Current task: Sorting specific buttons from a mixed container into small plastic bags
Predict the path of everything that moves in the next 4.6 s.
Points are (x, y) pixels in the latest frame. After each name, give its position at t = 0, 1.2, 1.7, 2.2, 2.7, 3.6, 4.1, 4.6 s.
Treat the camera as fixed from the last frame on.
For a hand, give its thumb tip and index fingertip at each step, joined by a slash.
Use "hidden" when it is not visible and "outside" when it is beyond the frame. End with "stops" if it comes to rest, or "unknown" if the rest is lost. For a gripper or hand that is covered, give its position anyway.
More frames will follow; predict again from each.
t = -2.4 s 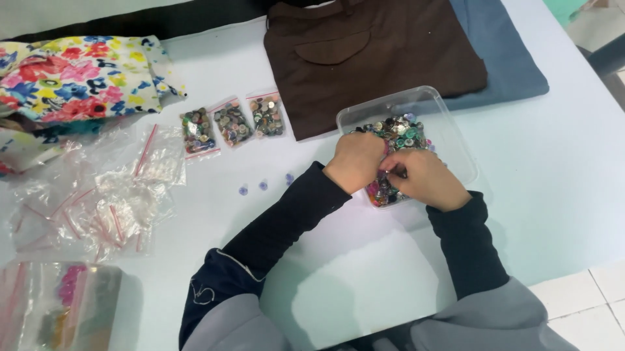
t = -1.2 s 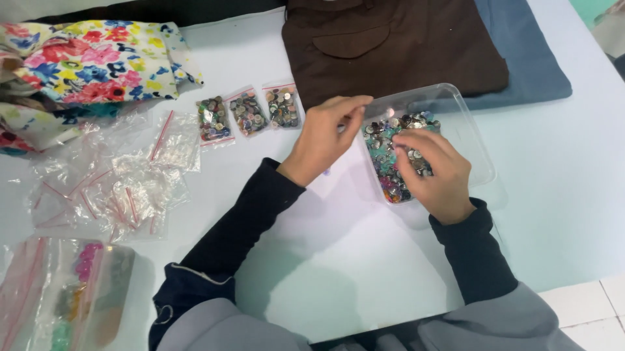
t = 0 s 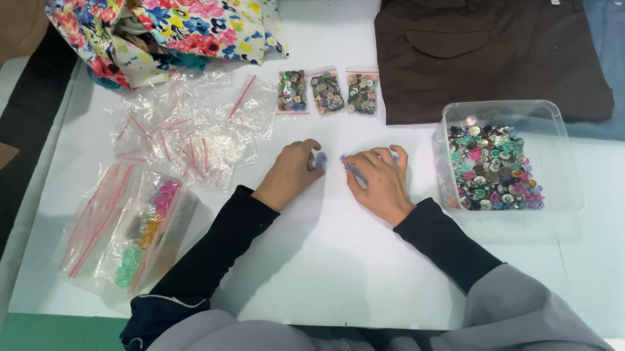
left hand: (321, 172)/(317, 151) (326, 170)/(327, 153) (326, 171)/(326, 155) (348, 155)/(350, 133) (473, 176)/(480, 162) (458, 159)/(456, 167) (477, 163)/(469, 158) (472, 154)/(475, 154)
right hand: (349, 172)/(345, 164) (348, 163)/(348, 157) (348, 163)/(349, 156) (370, 154)/(369, 143) (501, 177)/(497, 158) (498, 168)/(498, 156) (477, 190)/(467, 175) (488, 176)/(483, 166)

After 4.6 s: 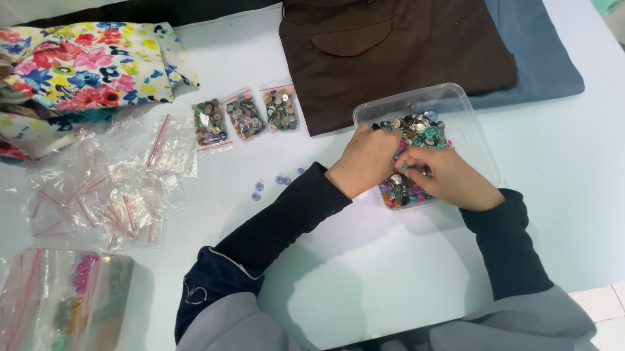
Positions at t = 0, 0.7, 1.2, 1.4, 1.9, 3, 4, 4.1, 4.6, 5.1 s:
small clear zip bag with red seal: hidden hidden hidden hidden hidden hidden (142, 229) (158, 228) (240, 218) (244, 220)
translucent purple button: hidden hidden (367, 133) (308, 148) (213, 203) hidden hidden hidden hidden (210, 205)
translucent purple button: hidden hidden hidden hidden (312, 208) hidden (253, 184) stops
left hand: (387, 155)/(390, 154) (386, 155)/(397, 141) (374, 138)/(377, 125) (313, 153)/(311, 145) (222, 205)/(213, 196) (182, 224)/(165, 208) (130, 237)/(74, 226) (132, 230)/(93, 211) (225, 215)/(225, 214) (233, 207)/(235, 217)
right hand: (403, 176)/(397, 166) (384, 192)/(380, 188) (407, 159)/(401, 148) (403, 164)/(397, 154) (299, 219)/(294, 213) (180, 219)/(173, 209) (155, 211)/(144, 212) (173, 209)/(163, 209) (249, 208)/(238, 186) (247, 212)/(244, 202)

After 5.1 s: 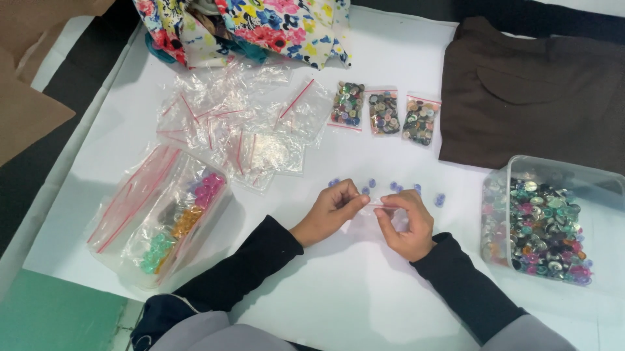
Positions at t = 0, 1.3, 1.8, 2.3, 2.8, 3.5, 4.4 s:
small clear zip bag with red seal: (371, 214) (361, 218) (360, 217) (296, 164) (327, 182) (329, 171) (341, 178)
translucent purple button: (336, 181) (336, 181) (336, 181) (336, 181) (386, 154) hidden hidden
translucent purple button: (372, 182) (372, 182) (372, 182) (372, 182) (372, 182) hidden (393, 156)
left hand: (365, 198)/(358, 207) (372, 198)/(397, 211) (375, 205)/(392, 214) (277, 129)/(318, 127) (322, 153)/(358, 161) (313, 138)/(351, 142) (336, 146)/(365, 155)
right hand: (378, 209)/(382, 199) (384, 214)/(380, 211) (382, 234)/(383, 219) (336, 196)/(324, 183) (390, 161)/(382, 150) (371, 195)/(361, 184) (395, 164)/(390, 152)

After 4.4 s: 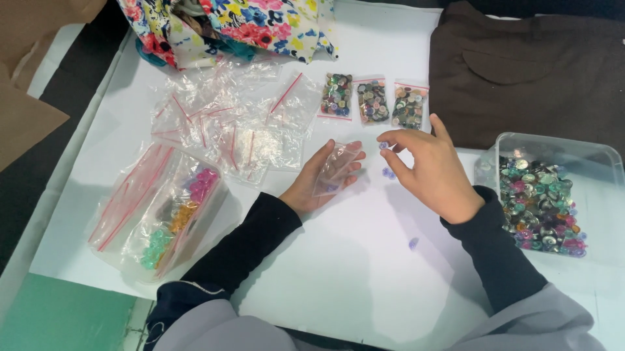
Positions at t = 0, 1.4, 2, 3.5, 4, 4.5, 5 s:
small clear zip bag with red seal: (335, 171) (358, 191) (365, 188) (359, 169) (369, 179) (358, 169) (373, 180)
left hand: (328, 139)/(358, 146) (363, 167)/(387, 182) (363, 161)/(387, 179) (350, 138)/(382, 146) (368, 149)/(392, 164) (347, 136)/(381, 142) (370, 157)/(398, 162)
right hand: (385, 152)/(379, 141) (388, 174)/(382, 159) (396, 142)/(389, 136) (405, 160)/(398, 146) (399, 152)/(392, 144) (411, 184)/(402, 175) (410, 154)/(404, 140)

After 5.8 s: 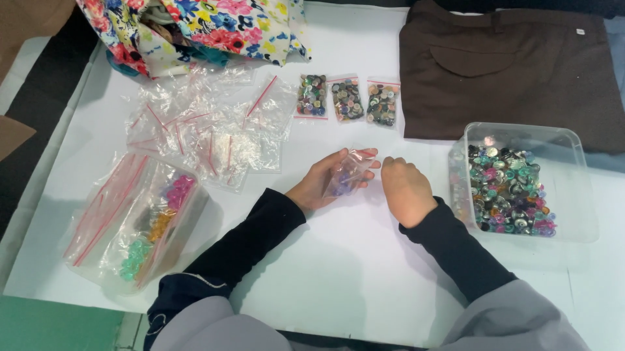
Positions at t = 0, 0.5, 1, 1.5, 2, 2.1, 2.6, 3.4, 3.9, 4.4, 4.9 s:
small clear zip bag with red seal: (348, 174) (347, 178) (339, 159) (368, 150) (365, 148) (369, 147) (370, 148) (369, 145) (375, 146) (379, 148) (373, 150)
left hand: (346, 147)/(375, 154) (346, 149)/(376, 158) (318, 131)/(352, 133) (364, 161)/(365, 149) (360, 156)/(360, 147) (361, 158)/(357, 148) (363, 168)/(364, 166) (366, 172)/(360, 168) (365, 169)/(357, 170) (372, 173)/(365, 165) (363, 165)/(363, 163)
right hand: (400, 185)/(396, 179) (360, 161)/(358, 153) (340, 167)/(363, 133) (371, 150)/(371, 151) (365, 159)/(367, 153) (370, 157)/(371, 150) (369, 158)/(371, 150) (371, 155)/(369, 154) (374, 158)/(375, 148) (373, 160)/(373, 147) (368, 162)/(375, 139)

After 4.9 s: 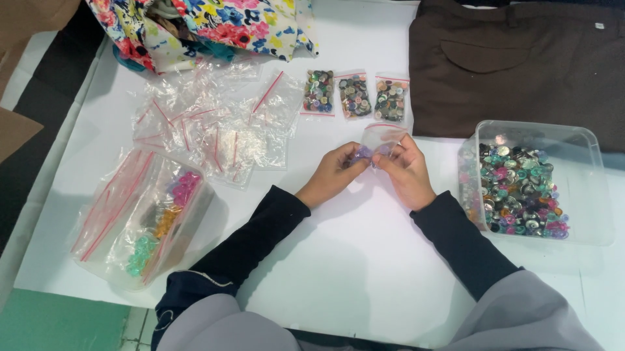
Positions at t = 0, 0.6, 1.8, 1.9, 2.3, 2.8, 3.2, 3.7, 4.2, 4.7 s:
left hand: (368, 161)/(368, 159) (367, 159)/(366, 162) (373, 167)/(371, 151) (373, 166)/(370, 149) (375, 164)/(370, 149) (363, 155)/(362, 155) (363, 154)/(364, 157) (363, 150)/(364, 149) (363, 157)/(360, 146) (366, 163)/(364, 155)
right hand: (373, 158)/(382, 135) (386, 145)/(379, 138) (372, 155)/(375, 147) (372, 155)/(375, 147) (374, 153)/(377, 147) (380, 151)/(384, 145) (378, 153)/(380, 146) (376, 157)/(378, 147) (372, 163)/(375, 151) (373, 162)/(376, 150)

